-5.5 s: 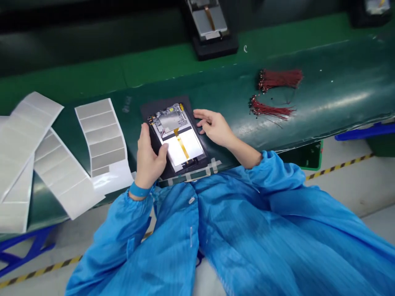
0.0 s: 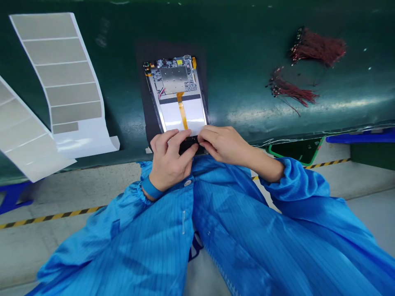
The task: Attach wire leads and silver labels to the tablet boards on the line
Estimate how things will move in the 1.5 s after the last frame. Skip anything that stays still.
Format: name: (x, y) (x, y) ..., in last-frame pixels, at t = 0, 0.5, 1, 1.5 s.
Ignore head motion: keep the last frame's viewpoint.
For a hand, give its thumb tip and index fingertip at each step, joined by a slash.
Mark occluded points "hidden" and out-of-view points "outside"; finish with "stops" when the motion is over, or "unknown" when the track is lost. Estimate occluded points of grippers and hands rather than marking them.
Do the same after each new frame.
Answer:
left hand: (190, 152)/(197, 147) (178, 153)/(185, 148) (190, 151)/(200, 147) (181, 158)/(194, 151)

